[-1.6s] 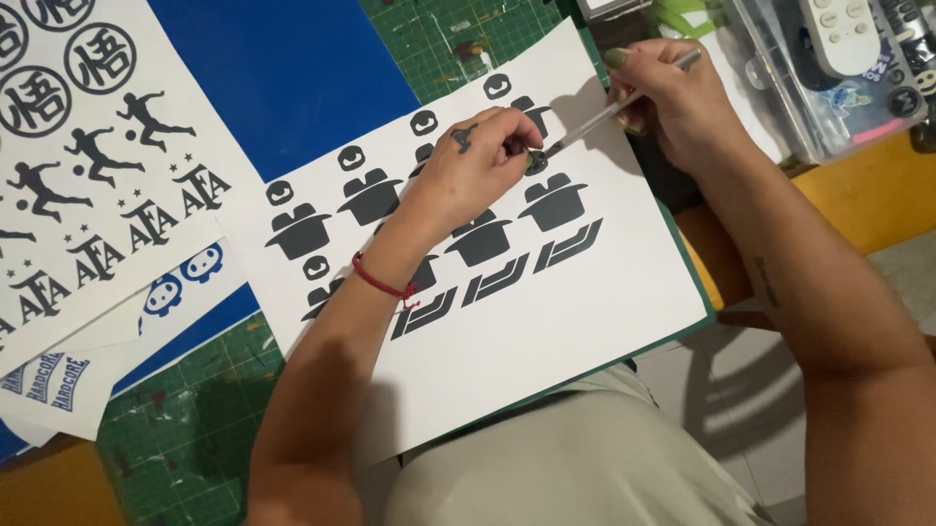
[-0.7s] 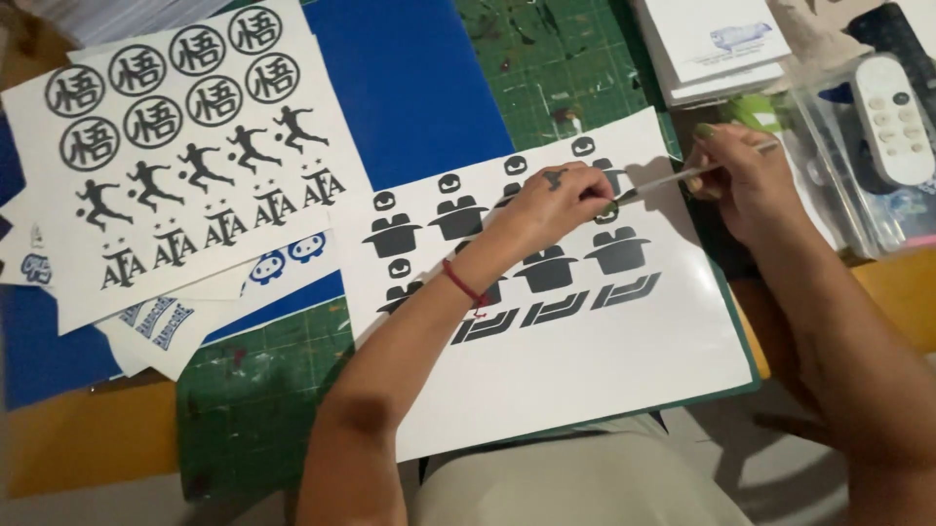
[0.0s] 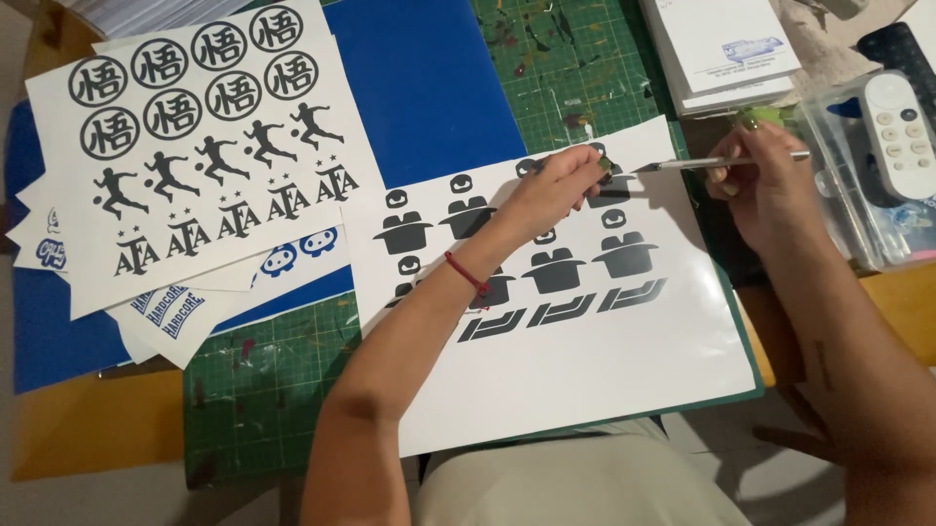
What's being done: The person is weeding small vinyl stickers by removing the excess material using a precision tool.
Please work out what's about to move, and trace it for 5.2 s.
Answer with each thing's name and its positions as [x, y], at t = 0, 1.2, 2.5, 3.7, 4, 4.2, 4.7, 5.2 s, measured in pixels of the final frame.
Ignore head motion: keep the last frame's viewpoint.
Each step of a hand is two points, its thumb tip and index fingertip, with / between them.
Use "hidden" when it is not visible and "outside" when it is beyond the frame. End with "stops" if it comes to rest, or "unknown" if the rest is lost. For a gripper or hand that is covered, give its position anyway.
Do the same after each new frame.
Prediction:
silver craft knife: [720, 162] [722, 163] [730, 160] [730, 160] [732, 160] [731, 160] [733, 160] [771, 150]
left hand: [601, 161]/[591, 186] [600, 174]/[609, 175] [585, 136]/[584, 159] [578, 136]/[591, 145] [562, 125]/[582, 142] [567, 137]/[587, 130] [569, 145]/[589, 136] [586, 152]/[603, 146]
right hand: [738, 125]/[739, 158] [745, 123]/[740, 158] [752, 121]/[753, 152] [752, 123]/[752, 150] [752, 122]/[751, 147] [753, 123]/[752, 151] [755, 122]/[753, 151] [812, 117]/[801, 146]

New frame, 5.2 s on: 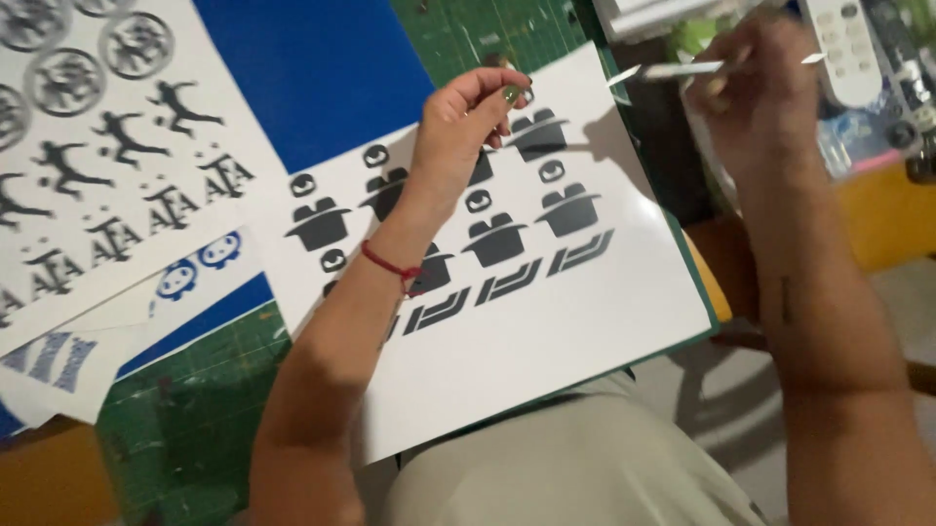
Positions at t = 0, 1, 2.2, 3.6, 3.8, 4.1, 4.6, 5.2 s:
silver craft knife: [711, 67] [690, 253] [654, 271] [666, 266] [662, 264] [647, 350] [618, 393] hidden
left hand: [510, 97]/[527, 86] [533, 120]/[540, 125] [522, 113]/[514, 128] unknown
right hand: [752, 22]/[743, 58] [711, 215]/[705, 250] [662, 250]/[660, 263] [692, 233]/[686, 262] [702, 231]/[690, 259] [660, 338]/[653, 360] [628, 409]/[607, 405] [354, 158]/[377, 162]

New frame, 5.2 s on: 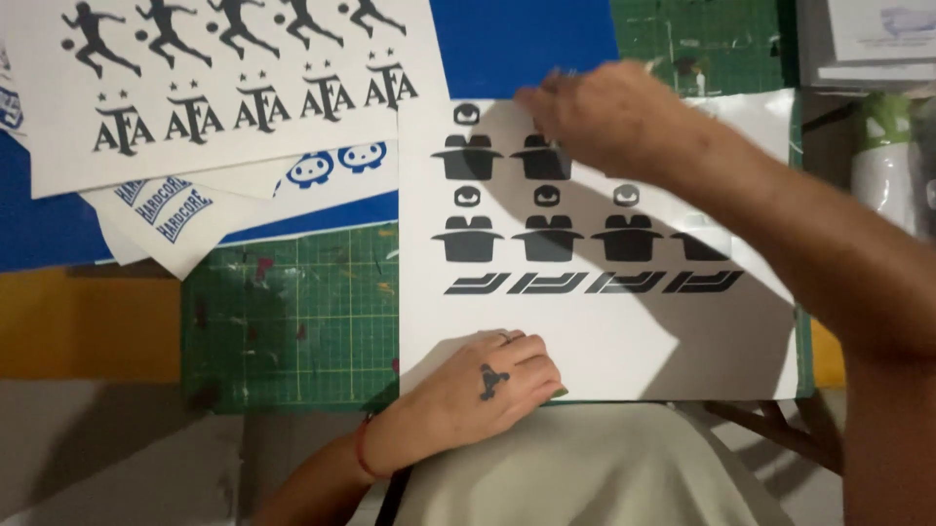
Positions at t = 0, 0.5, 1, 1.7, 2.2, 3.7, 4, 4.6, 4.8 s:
white sheet with black hat-face and F1 vinyl stickers: [600, 248] [598, 246] [599, 120] outside outside outside outside outside outside
silver craft knife: hidden hidden hidden outside [817, 25] outside [920, 8] hidden hidden
left hand: [559, 386]/[542, 392] [558, 381]/[545, 386] [443, 339]/[459, 338] [327, 63]/[341, 15] outside outside outside unknown
right hand: [536, 112]/[546, 124] [578, 108]/[584, 104] unknown

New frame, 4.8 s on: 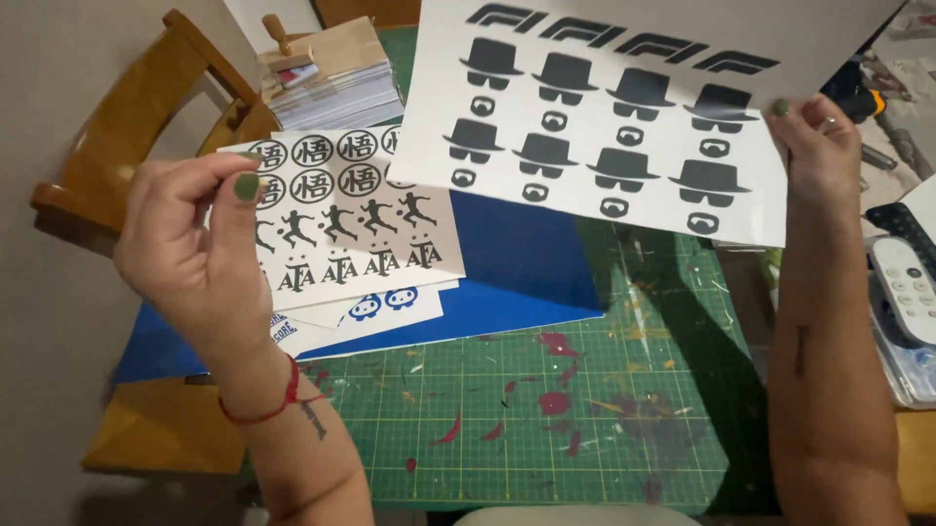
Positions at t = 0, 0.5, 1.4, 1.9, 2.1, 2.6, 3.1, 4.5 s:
white sheet with black hat-face and F1 vinyl stickers: [626, 47] [630, 41] [622, 46] [603, 75] [575, 90] [524, 117] [524, 111] [655, 25]
silver craft knife: hidden hidden hidden hidden hidden [742, 162] [754, 158] [720, 199]
left hand: [250, 164]/[247, 163] [229, 169]/[230, 150] [238, 187]/[247, 178] [108, 253]/[87, 251] [71, 332]/[99, 313] outside/[52, 481] outside/[116, 440] [475, 189]/[488, 200]
right hand: [772, 107]/[780, 116] [779, 97]/[788, 107] [775, 98]/[781, 99] [757, 109]/[758, 97] [700, 127]/[690, 121] [657, 139]/[659, 133] [669, 142]/[670, 129] [748, 107]/[754, 99]

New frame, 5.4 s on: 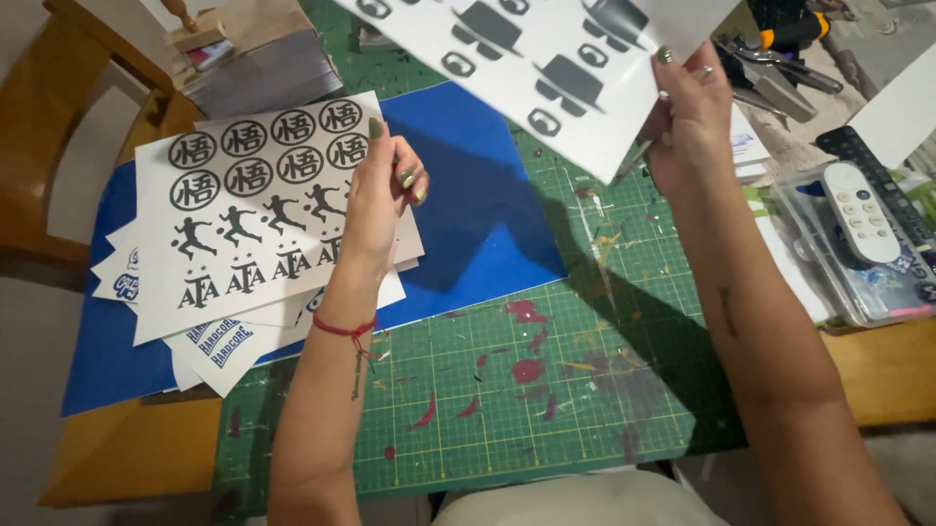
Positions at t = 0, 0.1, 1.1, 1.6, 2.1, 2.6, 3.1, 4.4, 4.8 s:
white sheet with black hat-face and F1 vinyl stickers: [585, 22] [563, 20] outside outside outside outside outside outside outside
silver craft knife: [643, 149] [638, 152] [639, 147] [640, 147] [640, 150] [639, 150] [618, 159] [620, 160] [633, 154]
left hand: [375, 126]/[402, 183] [367, 125]/[397, 184] [443, 159]/[456, 146] [440, 155]/[457, 155] [420, 141]/[429, 163] [424, 156]/[449, 140] [350, 114]/[387, 107] [387, 127]/[406, 152] [429, 139]/[421, 150]
right hand: [652, 62]/[662, 37] [639, 67]/[646, 34] [639, 64]/[646, 29] [642, 64]/[653, 29] [644, 65]/[653, 26] [644, 66]/[655, 35] [608, 80]/[614, 38] [618, 73]/[627, 36] [641, 61]/[650, 26]

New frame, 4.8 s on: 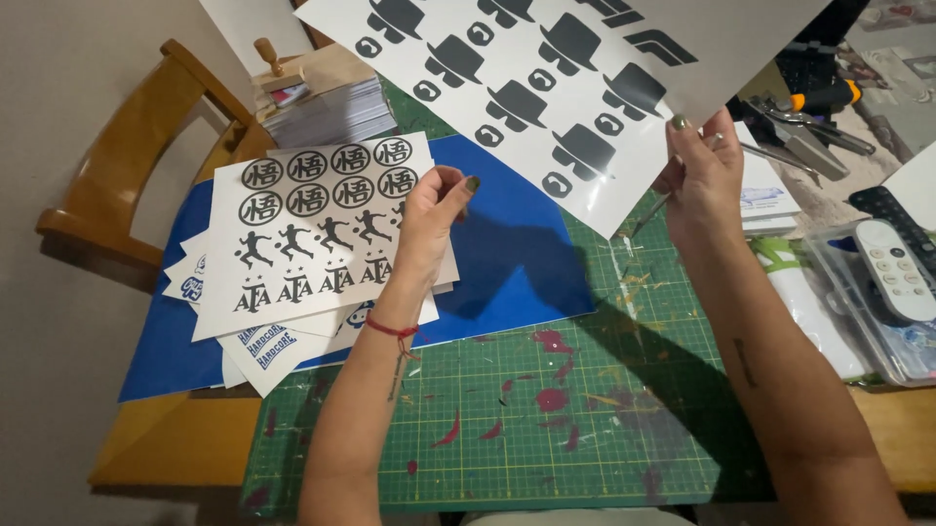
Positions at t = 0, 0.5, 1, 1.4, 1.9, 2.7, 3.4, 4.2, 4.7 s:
white sheet with black hat-face and F1 vinyl stickers: [578, 22] [581, 24] [587, 22] [580, 28] [525, 159] [528, 187] stops
silver craft knife: [664, 200] [666, 201] [669, 200] [669, 201] [630, 214] hidden hidden hidden hidden
left hand: [477, 176]/[469, 185] [484, 183]/[464, 196] [483, 181]/[474, 187] [481, 181]/[464, 192] [484, 179]/[485, 198] [590, 220]/[607, 189] [564, 208]/[582, 179] [556, 201]/[585, 165] [579, 225]/[606, 185]
right hand: [674, 119]/[683, 89] [676, 117]/[684, 91] [679, 117]/[686, 92] [669, 127]/[677, 98] [613, 181]/[611, 166] [649, 218]/[635, 209] [627, 222]/[625, 216] [611, 199]/[616, 193] [588, 235]/[580, 226]

